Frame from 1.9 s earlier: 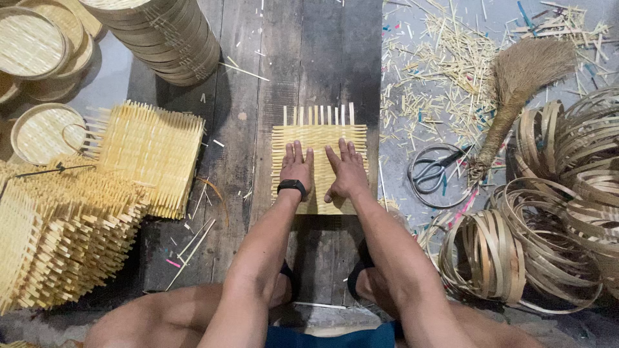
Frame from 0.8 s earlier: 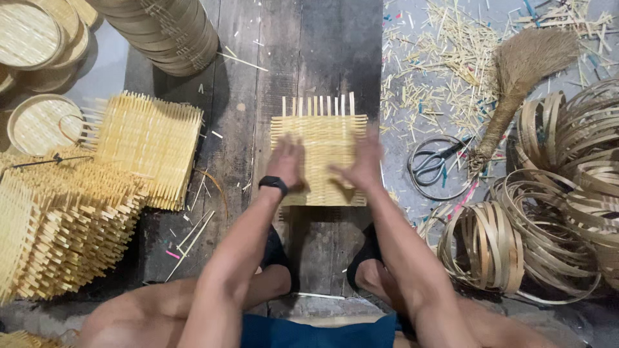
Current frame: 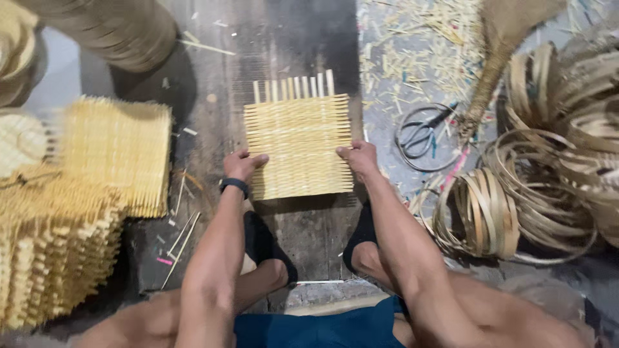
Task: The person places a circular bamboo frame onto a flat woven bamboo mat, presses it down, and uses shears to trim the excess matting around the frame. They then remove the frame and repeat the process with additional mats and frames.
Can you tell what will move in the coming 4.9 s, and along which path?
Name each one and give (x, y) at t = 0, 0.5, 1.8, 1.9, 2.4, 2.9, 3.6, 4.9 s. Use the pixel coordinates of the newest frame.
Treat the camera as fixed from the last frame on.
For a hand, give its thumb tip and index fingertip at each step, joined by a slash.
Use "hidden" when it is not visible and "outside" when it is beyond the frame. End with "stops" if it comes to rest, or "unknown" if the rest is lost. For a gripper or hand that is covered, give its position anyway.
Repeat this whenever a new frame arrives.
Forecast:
circular bamboo frame: (429, 137) (437, 145) (298, 170) (294, 170) (280, 148) (291, 145) (294, 153) (293, 122)
left hand: (266, 158)/(258, 153) (268, 163)/(246, 152) (255, 119)/(252, 139) (253, 120)/(251, 140) (244, 124)/(248, 137) (263, 151)/(259, 142) (263, 161)/(258, 154) (297, 121)/(297, 118)
right hand: (338, 150)/(342, 147) (409, 172)/(413, 169) (346, 113)/(336, 126) (345, 117)/(335, 131) (354, 136)/(350, 131) (340, 144)/(344, 137) (339, 145)/(343, 141) (289, 199)/(289, 163)

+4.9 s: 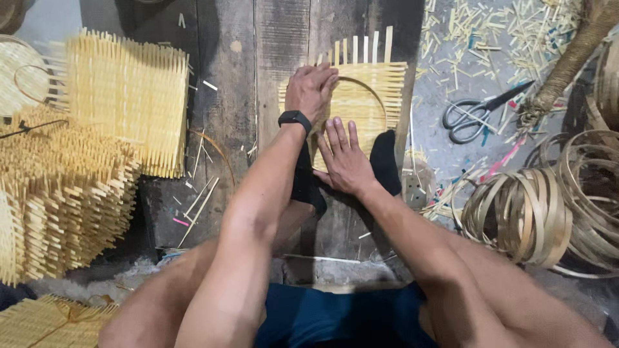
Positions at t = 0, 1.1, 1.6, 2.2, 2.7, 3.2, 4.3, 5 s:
woven bamboo mat: (346, 111) (344, 116) (344, 119) (336, 133) (330, 136) (341, 142) (340, 123) (358, 138)
circular bamboo frame: (340, 124) (340, 128) (339, 133) (335, 134) (330, 137) (340, 140) (339, 123) (355, 139)
left hand: (335, 78)/(334, 72) (331, 83)/(332, 76) (330, 84)/(331, 79) (329, 81)/(324, 84) (326, 84)/(314, 92) (313, 86)/(299, 69) (313, 102)/(303, 86) (308, 165)/(312, 157)
right hand: (315, 173)/(319, 132) (327, 162)/(320, 141) (313, 174)/(315, 147) (352, 85)/(350, 88) (357, 90)/(359, 105) (315, 80)/(323, 87) (456, 73)/(465, 82) (336, 157)/(356, 102)

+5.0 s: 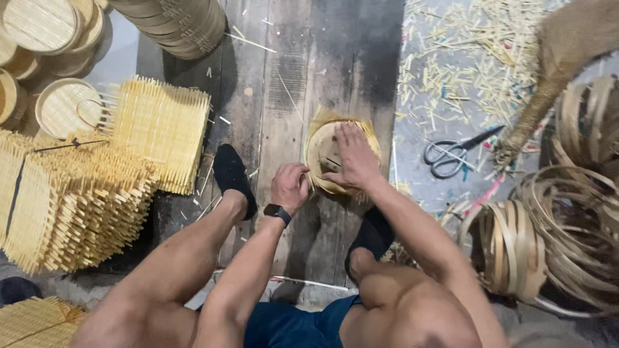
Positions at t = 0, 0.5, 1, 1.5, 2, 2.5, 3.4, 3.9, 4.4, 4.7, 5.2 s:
woven bamboo mat: (342, 155) (353, 154) (349, 145) (353, 143) (354, 145) (355, 146) (369, 149) (366, 150) (364, 142) (364, 146) (361, 147)
circular bamboo frame: (342, 158) (353, 155) (349, 146) (351, 144) (354, 146) (355, 146) (369, 149) (366, 150) (364, 143) (365, 147) (362, 148)
round wooden mold: (339, 158) (349, 155) (348, 145) (353, 144) (356, 147) (356, 148) (371, 149) (368, 150) (366, 145) (367, 149) (363, 151)
metal shears: (460, 149) (460, 149) (457, 139) (436, 168) (400, 155) (402, 163) (411, 145) (410, 149) (411, 143) (406, 138) (411, 147)
left hand: (303, 178)/(306, 170) (291, 149)/(293, 144) (360, 165)/(343, 126) (366, 159)/(341, 120) (358, 167)/(362, 122) (358, 164)/(367, 124) (378, 170)/(377, 124) (371, 175)/(385, 130) (376, 168)/(375, 130) (380, 167)/(377, 136) (363, 177)/(380, 147)
right hand: (327, 174)/(342, 128) (332, 160)/(350, 117) (429, 150)/(449, 158) (424, 171)/(423, 174) (385, 162)/(389, 177) (388, 172)/(389, 185) (412, 161)/(432, 153) (415, 158)/(429, 154) (420, 155)/(429, 151) (413, 153)/(426, 146) (419, 158)/(430, 156)

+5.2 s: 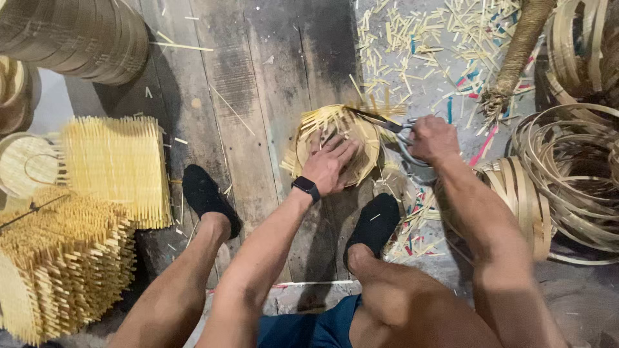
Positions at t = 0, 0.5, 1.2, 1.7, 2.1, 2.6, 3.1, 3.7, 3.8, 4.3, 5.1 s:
woven bamboo mat: (336, 145) (333, 140) (338, 147) (335, 155) (335, 157) (333, 158) (333, 158) (330, 163) (331, 165) (336, 162) (337, 169)
circular bamboo frame: (337, 146) (335, 141) (338, 148) (335, 156) (335, 158) (333, 158) (333, 158) (330, 163) (331, 165) (336, 162) (337, 169)
round wooden mold: (339, 148) (337, 143) (339, 148) (337, 155) (336, 158) (334, 158) (335, 159) (332, 164) (333, 165) (338, 162) (336, 171)
metal shears: (395, 128) (399, 125) (385, 135) (389, 138) (386, 139) (382, 141) (385, 141) (390, 136) (389, 133) (437, 111) (428, 116)
left hand: (345, 176)/(355, 140) (349, 168)/(335, 137) (350, 171)/(319, 131) (345, 178)/(329, 132) (361, 172)/(340, 140) (357, 177)/(343, 143) (354, 182)/(346, 146) (346, 186)/(338, 145) (346, 188)/(329, 139) (353, 174)/(318, 139) (336, 135)/(331, 128)
right hand: (407, 135)/(419, 130) (413, 140)/(426, 128) (391, 139)/(406, 122) (400, 138)/(413, 129) (400, 140)/(408, 124) (390, 156)/(410, 141) (393, 144)/(405, 131) (397, 144)/(410, 132) (389, 146)/(405, 129) (419, 129)/(452, 126) (365, 152)/(370, 151)

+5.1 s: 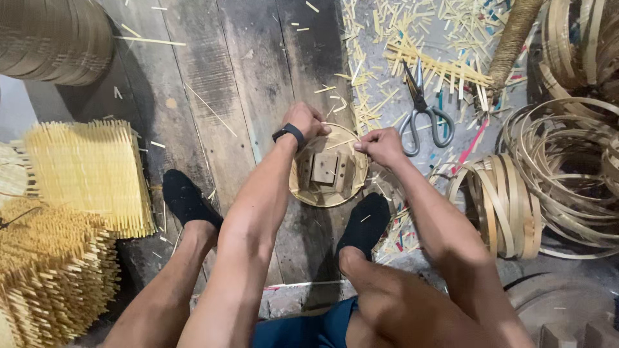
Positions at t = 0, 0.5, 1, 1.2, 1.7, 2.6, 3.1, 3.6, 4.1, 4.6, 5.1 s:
woven bamboo mat: (328, 165) (329, 163) (331, 157) (330, 151) (323, 149) (319, 143) (319, 169) (321, 163) (324, 159) (293, 143) (303, 133)
circular bamboo frame: (328, 165) (329, 163) (331, 157) (330, 151) (323, 149) (319, 146) (319, 169) (321, 163) (324, 159) (293, 143) (303, 136)
round wooden mold: (327, 167) (329, 164) (329, 153) (329, 148) (327, 148) (327, 155) hidden hidden hidden (308, 142) (317, 142)
left hand: (326, 130)/(320, 122) (291, 162)/(288, 162) (289, 155)/(289, 153) (305, 176)/(312, 174) (293, 169)/(297, 168) (288, 137)/(293, 128) (307, 147)/(298, 131) (311, 152)/(299, 122) (300, 143)/(289, 140) (264, 147)/(262, 128) (272, 137)/(279, 124)
right hand: (356, 146)/(362, 145) (364, 166)/(366, 165) (368, 159)/(367, 162) (359, 174)/(356, 175) (356, 169)/(368, 165) (317, 163)/(349, 138) (366, 136)/(339, 151) (319, 159)/(326, 127) (331, 157)/(341, 128) (308, 198)/(326, 168) (315, 152)/(340, 121)

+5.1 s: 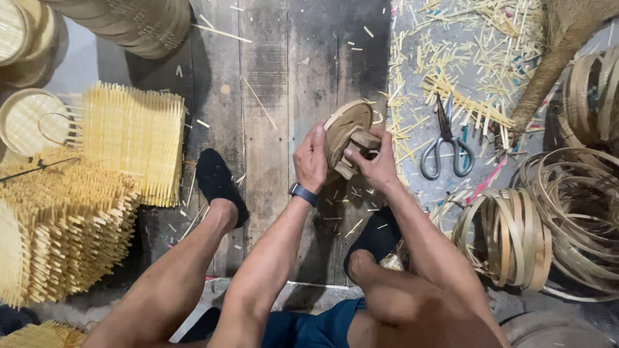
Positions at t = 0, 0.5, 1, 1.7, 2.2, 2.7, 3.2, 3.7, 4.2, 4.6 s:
woven bamboo mat: (343, 130) (312, 147) (304, 147) (290, 95) hidden hidden hidden hidden hidden hidden
circular bamboo frame: (343, 132) (312, 147) (304, 147) (290, 95) hidden hidden hidden hidden hidden hidden
round wooden mold: (352, 142) (377, 163) (379, 179) (378, 179) (381, 179) (362, 142) (361, 158) (344, 151) (346, 152) (339, 151)
small stack of woven mats: (133, 143) (133, 143) (133, 143) (133, 143) (133, 143) (133, 143) (122, 125) (113, 123) (183, 111) (194, 104)
left hand: (318, 127)/(321, 120) (275, 125)/(277, 124) (323, 149)/(316, 133) (278, 139)/(282, 132) (102, 14)/(96, 6) (60, 23)/outside (189, 150)/(148, 136) (160, 139)/(136, 133) (207, 138)/(204, 123) (212, 142)/(213, 137)
right hand: (346, 152)/(372, 129) (396, 176)/(394, 153) (403, 182)/(388, 176) (399, 185)/(388, 173) (403, 183)/(395, 171) (385, 149)/(375, 144) (379, 169)/(385, 157) (359, 174)/(363, 168) (362, 173)/(364, 167) (356, 174)/(357, 163)

